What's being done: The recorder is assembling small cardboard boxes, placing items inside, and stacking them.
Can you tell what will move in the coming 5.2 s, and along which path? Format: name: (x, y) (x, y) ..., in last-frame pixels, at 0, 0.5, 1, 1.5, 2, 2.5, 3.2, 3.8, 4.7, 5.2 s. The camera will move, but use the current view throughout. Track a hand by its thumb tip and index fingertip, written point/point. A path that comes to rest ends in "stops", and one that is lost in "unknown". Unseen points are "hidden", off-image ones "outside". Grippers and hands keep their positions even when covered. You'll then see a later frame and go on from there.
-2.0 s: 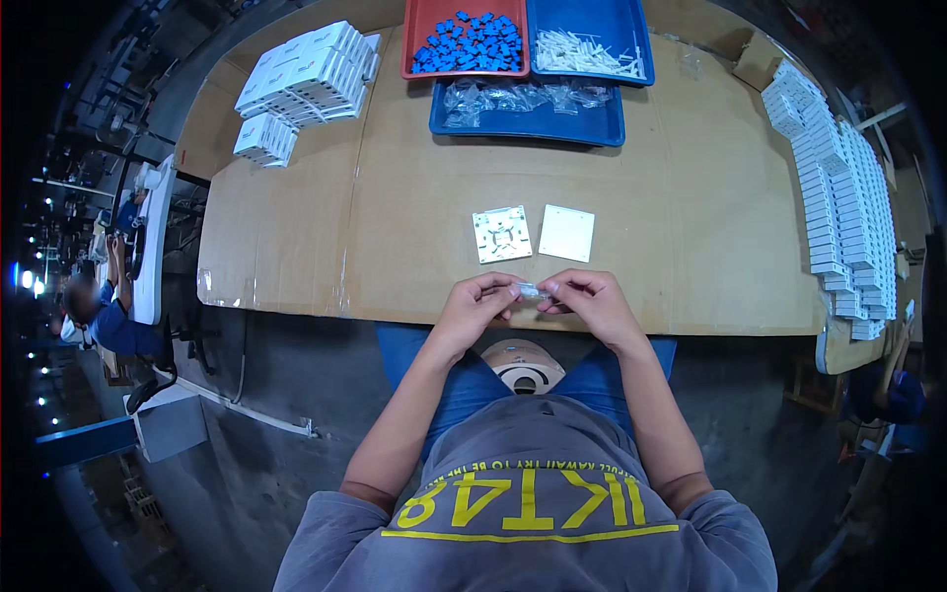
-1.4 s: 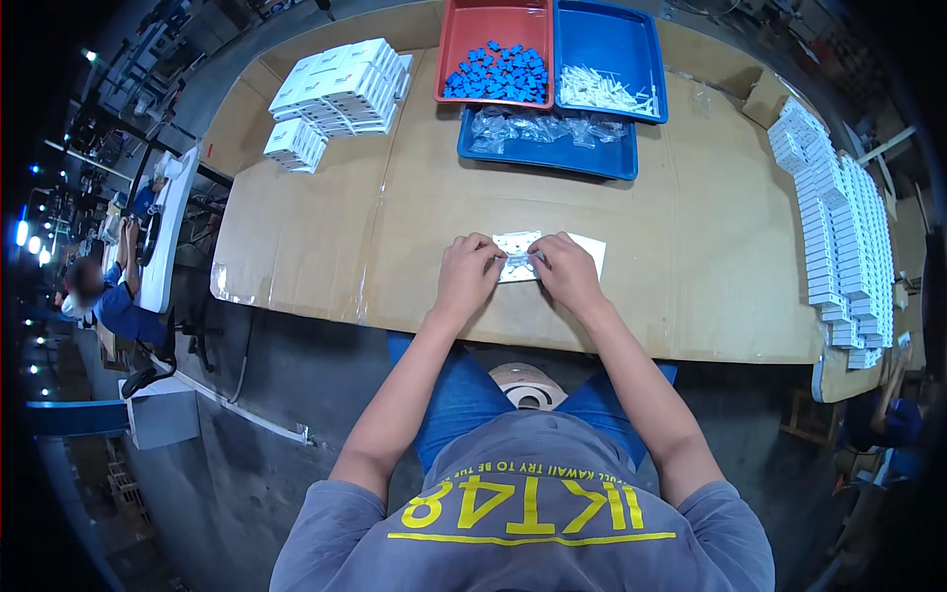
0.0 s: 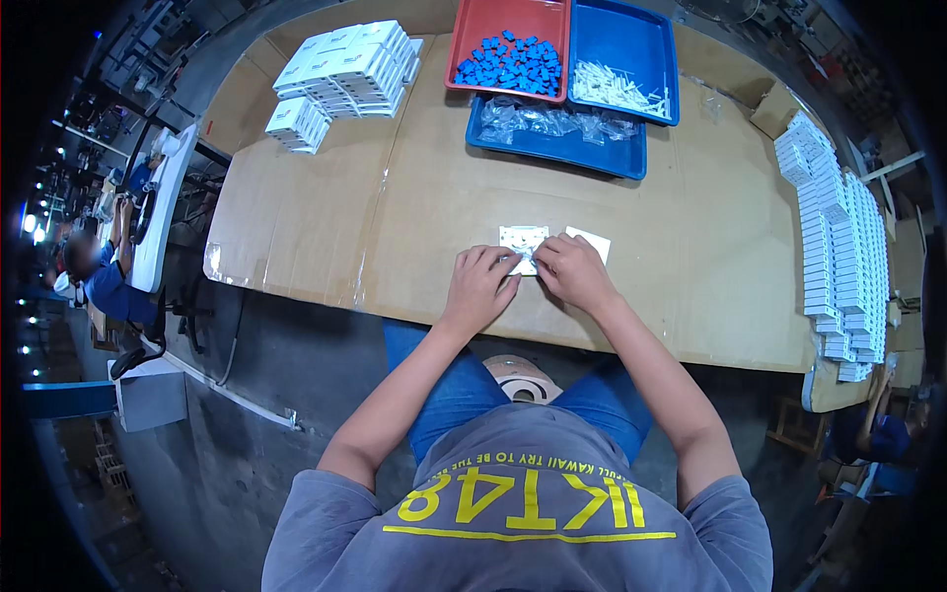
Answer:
small clear plastic bag of parts: (527, 256) (530, 264) (525, 264) (525, 264) (525, 264) (525, 264) (525, 264) (523, 261) (519, 257) (507, 280)
white square box base: (524, 250) (524, 250) (525, 258) (524, 256) (525, 256) (525, 262) (523, 262) (510, 265) (519, 257) (503, 264)
small blue plastic connector: hidden hidden hidden hidden hidden (587, 9) (542, 266) (517, 250) (517, 233) (503, 247)
left hand: (516, 279)/(516, 259) (520, 286)/(522, 266) (516, 286)/(508, 233) (520, 288)/(508, 234) (522, 287)/(510, 237) (518, 292)/(510, 242) (518, 291)/(504, 234) (519, 293)/(505, 234) (525, 296)/(505, 233) (521, 285)/(486, 229)
right hand: (542, 266)/(542, 261) (544, 275)/(544, 269) (565, 223)/(560, 215) (546, 56)/(541, 47) (519, 49)/(509, 36) (599, 28)/outside (543, 278)/(550, 257) (522, 260)/(521, 248) (589, 291)/(592, 260) (590, 267)/(591, 253)

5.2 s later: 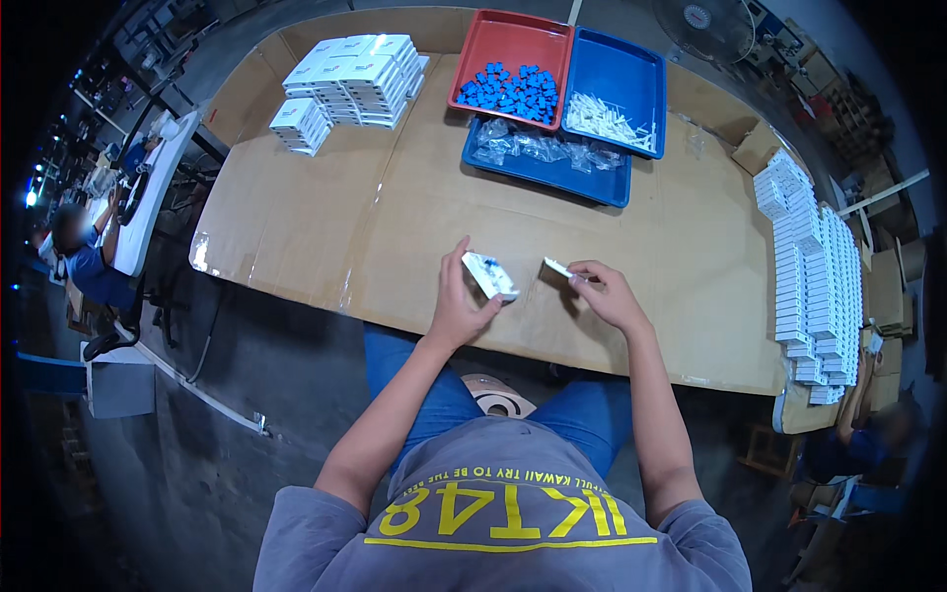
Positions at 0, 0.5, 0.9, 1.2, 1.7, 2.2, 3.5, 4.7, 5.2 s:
small clear plastic bag of parts: (491, 294) (477, 315) (500, 323) (521, 326) (525, 337) (520, 343) (529, 344) hidden hidden
white square box base: (490, 277) (480, 315) (501, 321) (522, 326) (526, 337) (523, 346) (529, 348) (528, 353) (520, 355)
white square box lid with logo: (562, 271) (562, 287) (620, 254) (589, 283) (532, 301) (523, 320) (532, 323) (524, 329) (531, 345)
small blue plastic connector: (490, 262) (502, 326) (524, 334) (544, 344) (549, 352) (547, 358) (550, 362) hidden hidden
left hand: (504, 299)/(475, 243) (443, 293)/(492, 293) (466, 294)/(520, 299) (487, 294)/(542, 307) (498, 307)/(541, 312) (495, 313)/(540, 314) (506, 316)/(544, 322) (505, 312)/(542, 317) (501, 316)/(537, 316)
right hand: (570, 287)/(572, 274) (560, 305)/(571, 272) (655, 251)/(618, 217) (621, 262)/(581, 245) (542, 310)/(521, 295) (529, 331)/(509, 314) (539, 319)/(520, 311) (526, 333)/(512, 320) (529, 364)/(515, 320)

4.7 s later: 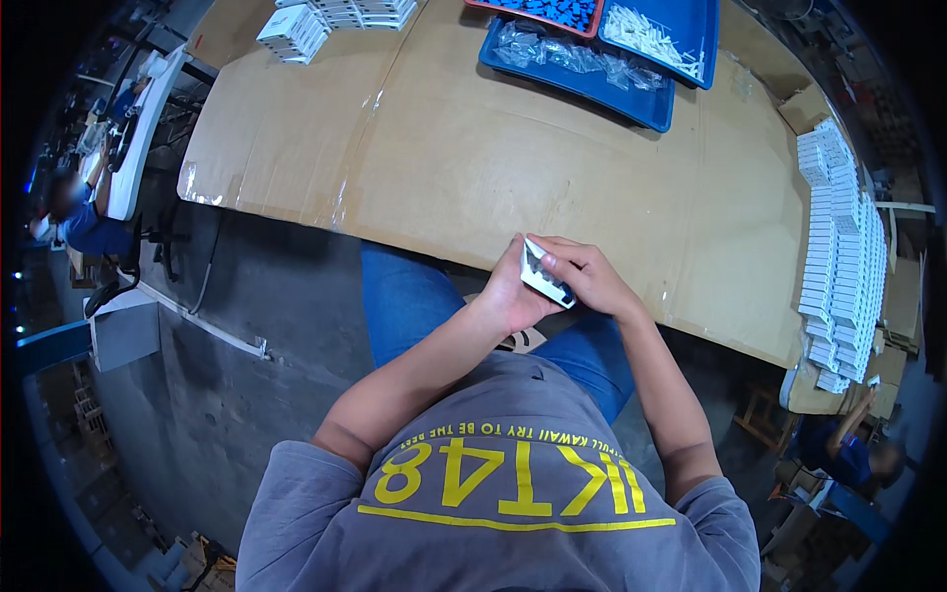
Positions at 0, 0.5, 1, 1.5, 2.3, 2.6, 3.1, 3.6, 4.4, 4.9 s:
white square box base: (543, 281) (534, 284) (554, 277) (583, 268) (590, 261) (594, 274) (596, 282) (594, 281) (565, 273) (576, 261)
white square box lid with logo: (542, 256) (549, 276) (569, 280) (585, 292) (582, 276) (587, 288) (595, 297) (592, 295) (563, 288) (574, 283)
left hand: (519, 233)/(561, 242) (515, 237)/(556, 240) (565, 252)/(590, 233) (578, 295)/(590, 252) (590, 297)/(597, 244) (593, 301)/(596, 257) (585, 311)/(597, 267) (587, 311)/(594, 267) (563, 300)/(567, 272) (576, 286)/(573, 254)
right hand: (543, 260)/(527, 243) (544, 296)/(532, 244) (585, 292)/(588, 217) (611, 281)/(608, 254) (592, 291)/(606, 248) (596, 303)/(607, 260) (597, 316)/(612, 267) (594, 311)/(607, 267) (583, 296)/(590, 263) (587, 288)/(598, 263)

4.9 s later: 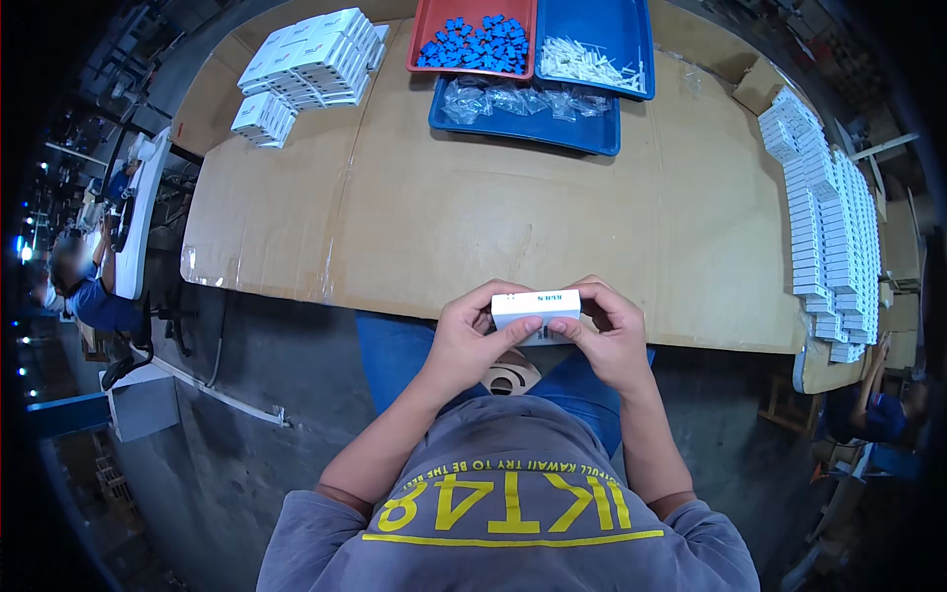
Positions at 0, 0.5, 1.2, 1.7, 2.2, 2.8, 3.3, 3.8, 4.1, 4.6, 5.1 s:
white square box base: (536, 303) (523, 291) (554, 304) (548, 291) hidden hidden (648, 301) (674, 350) hidden hidden hidden
white square box lid with logo: (537, 324) (527, 312) (546, 318) (541, 310) (538, 293) (553, 293) (643, 318) (672, 355) (750, 346) (846, 341) (838, 330)
left hand: (537, 326)/(532, 297) (523, 315)/(517, 294) (540, 329)/(536, 296) (542, 317)/(536, 291) (528, 290)/(531, 275) (528, 292)/(543, 290) (609, 339)/(598, 308) (644, 382)/(669, 347) (658, 340)/(676, 310) (647, 327)/(656, 299) (648, 337)/(660, 309)
right hand: (550, 326)/(558, 301) (539, 325)/(547, 294) (560, 325)/(566, 293) (548, 313)/(556, 285) (553, 304)/(558, 279) (611, 310)/(611, 283) (642, 349)/(651, 323) (656, 358)/(681, 333) (757, 347)/(755, 342) (850, 335)/(851, 344) (838, 309)/(846, 319)

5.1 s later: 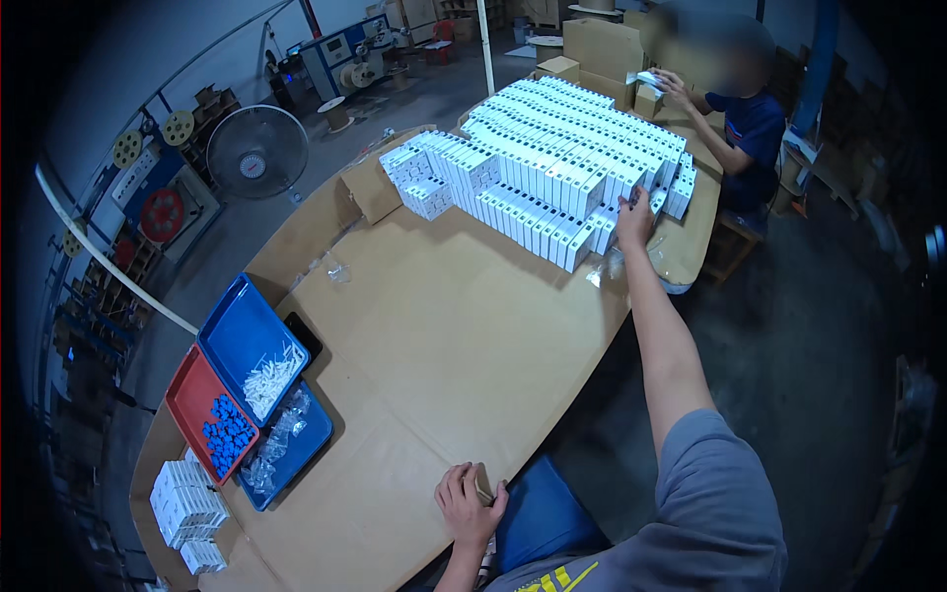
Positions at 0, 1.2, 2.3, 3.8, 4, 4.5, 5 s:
closed white square box with logo: hidden hidden hidden (169, 476) (169, 476) (188, 475) (151, 470)
left hand: (498, 486)/(476, 468) (495, 482)/(471, 469) (345, 577)/(333, 573) (259, 540)/(247, 546) stops
right hand: (622, 196)/(637, 186) (604, 242)/(614, 221) (435, 489)/(446, 487) (161, 451)/(164, 447) (173, 456)/(175, 451) (201, 479)/(200, 465) (160, 467)/(149, 455)

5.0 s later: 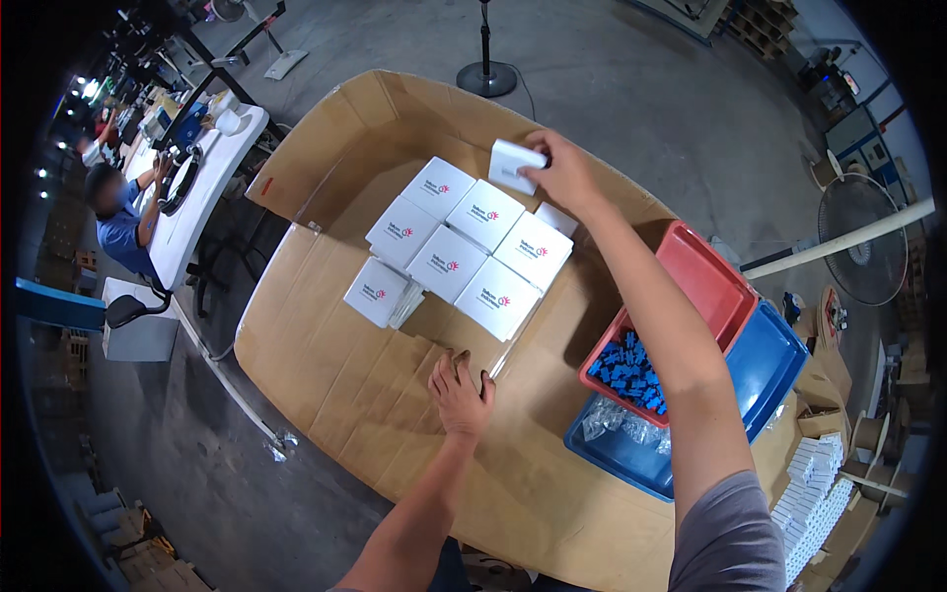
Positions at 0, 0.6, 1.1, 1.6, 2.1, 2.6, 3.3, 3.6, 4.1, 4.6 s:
closed white square box with logo: (516, 167) (704, 479) outside outside outside outside outside outside outside outside
left hand: (483, 377)/(463, 356) (476, 362)/(462, 346) (602, 565)/(612, 555) outside outside outside/(565, 590) (555, 587)/(564, 581) outside/(573, 568) outside outside
right hand: (522, 173)/(529, 142) (728, 433)/(737, 398) outside/(628, 584) outside outside outside outside outside outside outside

